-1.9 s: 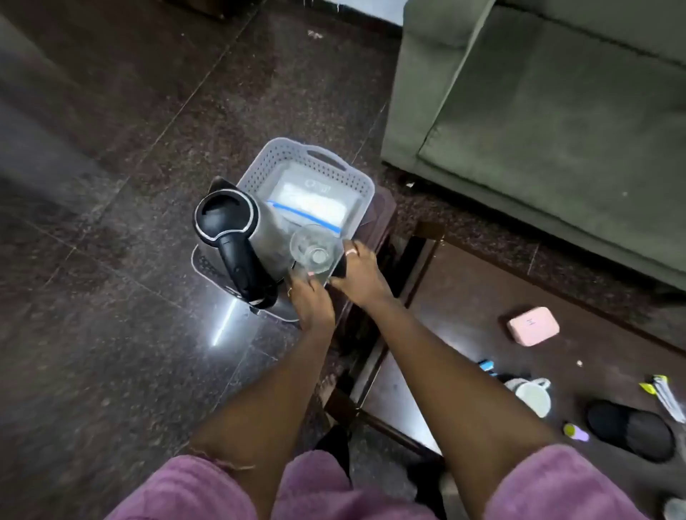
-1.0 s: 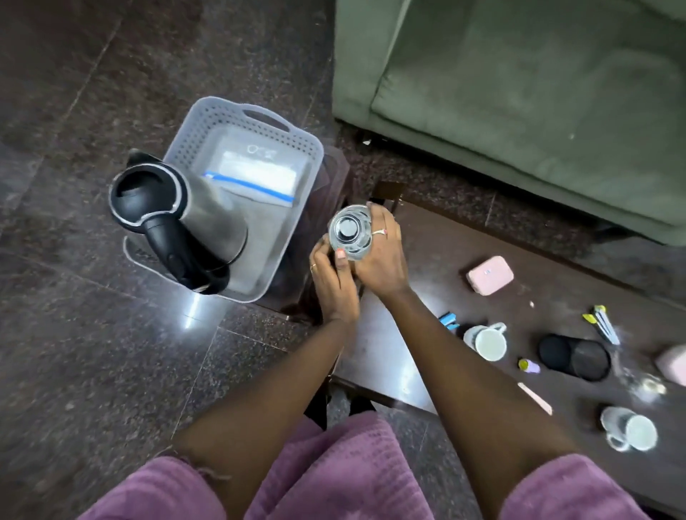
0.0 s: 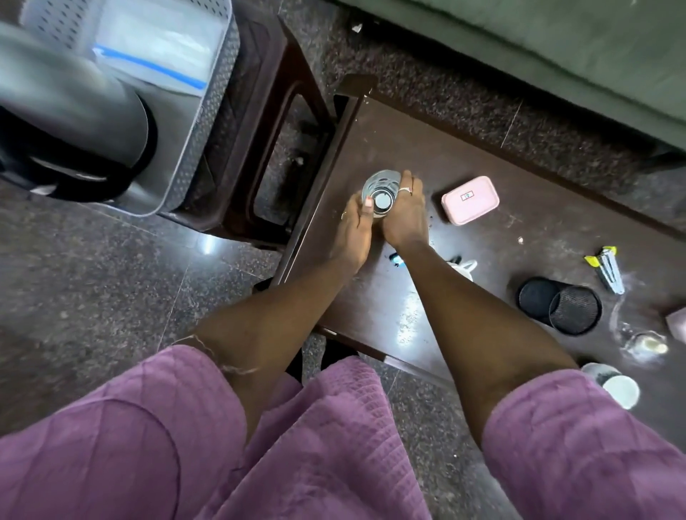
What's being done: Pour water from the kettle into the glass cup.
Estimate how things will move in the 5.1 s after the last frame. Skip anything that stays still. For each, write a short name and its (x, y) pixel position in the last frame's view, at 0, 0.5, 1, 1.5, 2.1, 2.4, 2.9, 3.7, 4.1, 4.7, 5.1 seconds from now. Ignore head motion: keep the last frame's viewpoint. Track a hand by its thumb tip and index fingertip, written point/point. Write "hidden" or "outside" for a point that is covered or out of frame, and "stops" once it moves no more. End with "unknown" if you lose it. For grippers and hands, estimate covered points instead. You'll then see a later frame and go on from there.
steel kettle with black handle: (66, 120) (66, 120) (39, 93) (56, 88) (288, 108) (495, 210) (490, 250) (472, 229) (473, 233) (479, 238) (481, 241)
left hand: (368, 199)/(368, 194) (257, 196)/(256, 186) (69, 202)/(48, 184) (83, 215)/(57, 180) (230, 197)/(234, 151) (343, 216)/(331, 171) (382, 225)/(357, 175) (379, 227)/(371, 176) (377, 224)/(372, 181) (375, 222)/(373, 174) (376, 219)/(377, 170)
right hand: (382, 204)/(407, 169) (317, 194)/(359, 148) outside/(2, 163) outside (260, 110)/(277, 49) (523, 214)/(565, 175) (503, 244)/(536, 221) (459, 209)/(469, 188) (462, 213)/(471, 198) (469, 217)/(476, 202) (469, 218)/(485, 210)

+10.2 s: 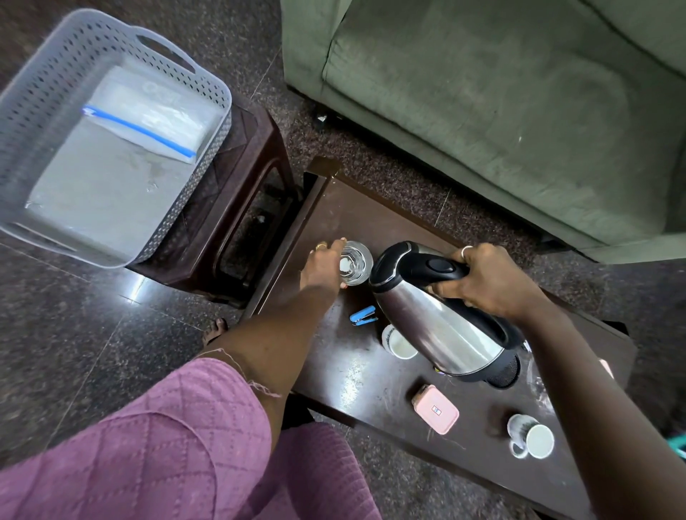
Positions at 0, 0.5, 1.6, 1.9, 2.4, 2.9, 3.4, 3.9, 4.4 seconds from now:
right hand: (430, 288)/(435, 275) (427, 288)/(431, 276) (426, 286)/(434, 278) (426, 285)/(434, 276) (424, 282)/(433, 274) (422, 281)/(434, 276) (421, 275)/(434, 271) (416, 274)/(432, 271) (425, 285)/(441, 283)

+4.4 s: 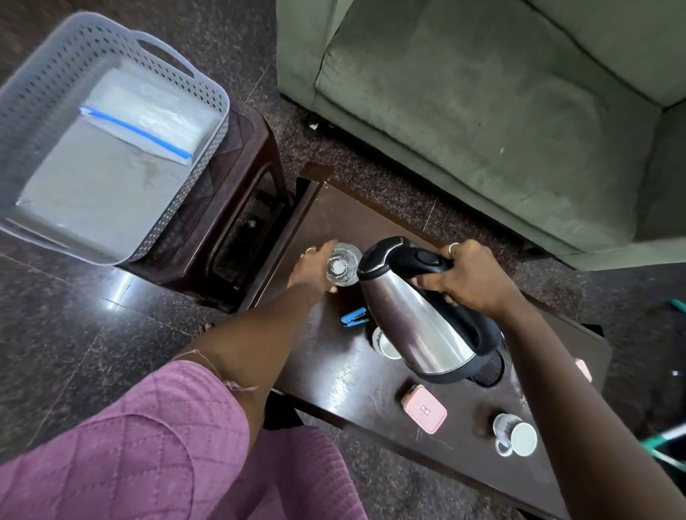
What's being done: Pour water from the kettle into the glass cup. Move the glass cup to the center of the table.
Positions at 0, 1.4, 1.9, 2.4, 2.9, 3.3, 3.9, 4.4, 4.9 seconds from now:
clear glass cup: (343, 265) (332, 262) (332, 262) (332, 262) (332, 262) (346, 274) (488, 300) (479, 285) (475, 287)
steel kettle with black handle: (423, 311) (50, 135) (21, 139) (29, 151) stops
left hand: (334, 292)/(333, 239) outside (3, 219)/outside (86, 265)/(62, 260) (277, 273)/(254, 260) (301, 301)/(293, 271) (451, 306)/(455, 274) (464, 309)/(457, 273) (459, 305)/(455, 276)
right hand: (415, 282)/(430, 280) (1, 139)/(14, 120) outside (79, 211)/(96, 191) (310, 275)/(346, 237) (327, 293)/(350, 250) (471, 308)/(507, 279) (465, 294)/(497, 268) (461, 297)/(492, 272)

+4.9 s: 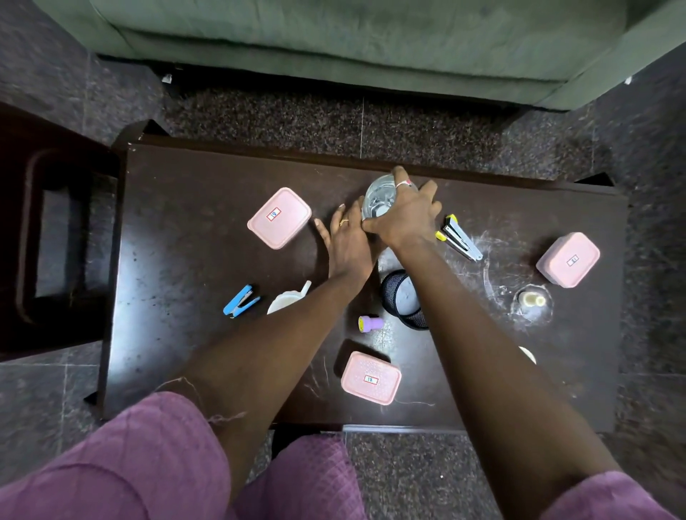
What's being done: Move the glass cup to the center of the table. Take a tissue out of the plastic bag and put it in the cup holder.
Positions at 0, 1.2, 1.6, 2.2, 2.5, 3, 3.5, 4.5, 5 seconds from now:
clear plastic bag with blue zipper: outside outside outside outside outside (159, 309) (206, 330) (129, 309) (121, 276)
left hand: (373, 232)/(354, 195) outside outside outside outside (180, 357)/(163, 333) (130, 270)/(138, 240) (60, 256)/(25, 249) (63, 227)/(61, 223)
right hand: (362, 221)/(395, 168) outside outside outside outside (186, 306)/(210, 316) (217, 340)/(218, 334) (184, 282)/(186, 270) (182, 275)/(178, 271)

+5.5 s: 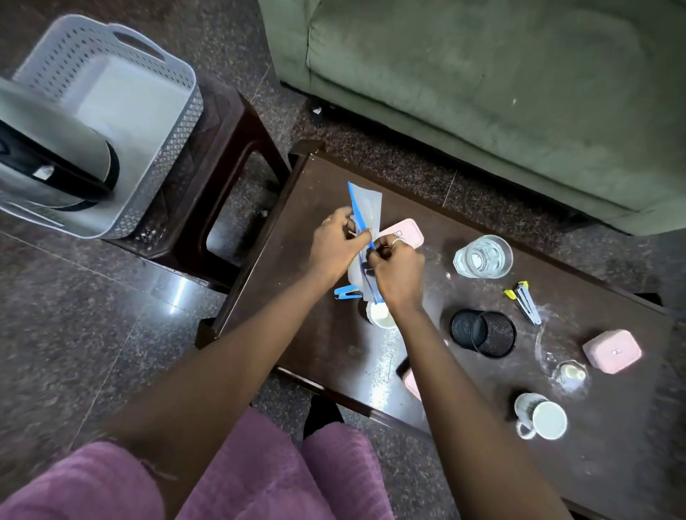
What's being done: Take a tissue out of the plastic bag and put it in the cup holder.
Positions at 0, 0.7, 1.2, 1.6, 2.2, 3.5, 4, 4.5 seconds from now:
clear plastic bag with blue zipper: (364, 238) (389, 244) (386, 255) (369, 258) (371, 254) (391, 276) stops
white folded tissue: hidden hidden hidden hidden hidden (481, 285) (500, 339) (487, 333)
left hand: (366, 232)/(359, 218) (366, 228)/(374, 218) (363, 241)/(373, 230) (345, 240)/(357, 228) (348, 245)/(357, 233) (381, 264)/(388, 254) (395, 270)/(401, 262) (396, 269)/(402, 262)
right hand: (373, 253)/(369, 256) (409, 257)/(409, 238) (386, 253)/(378, 253) (371, 256)/(359, 260) (371, 248)/(365, 254) (489, 286)/(502, 278) (504, 341)/(507, 330) (511, 338)/(506, 325)

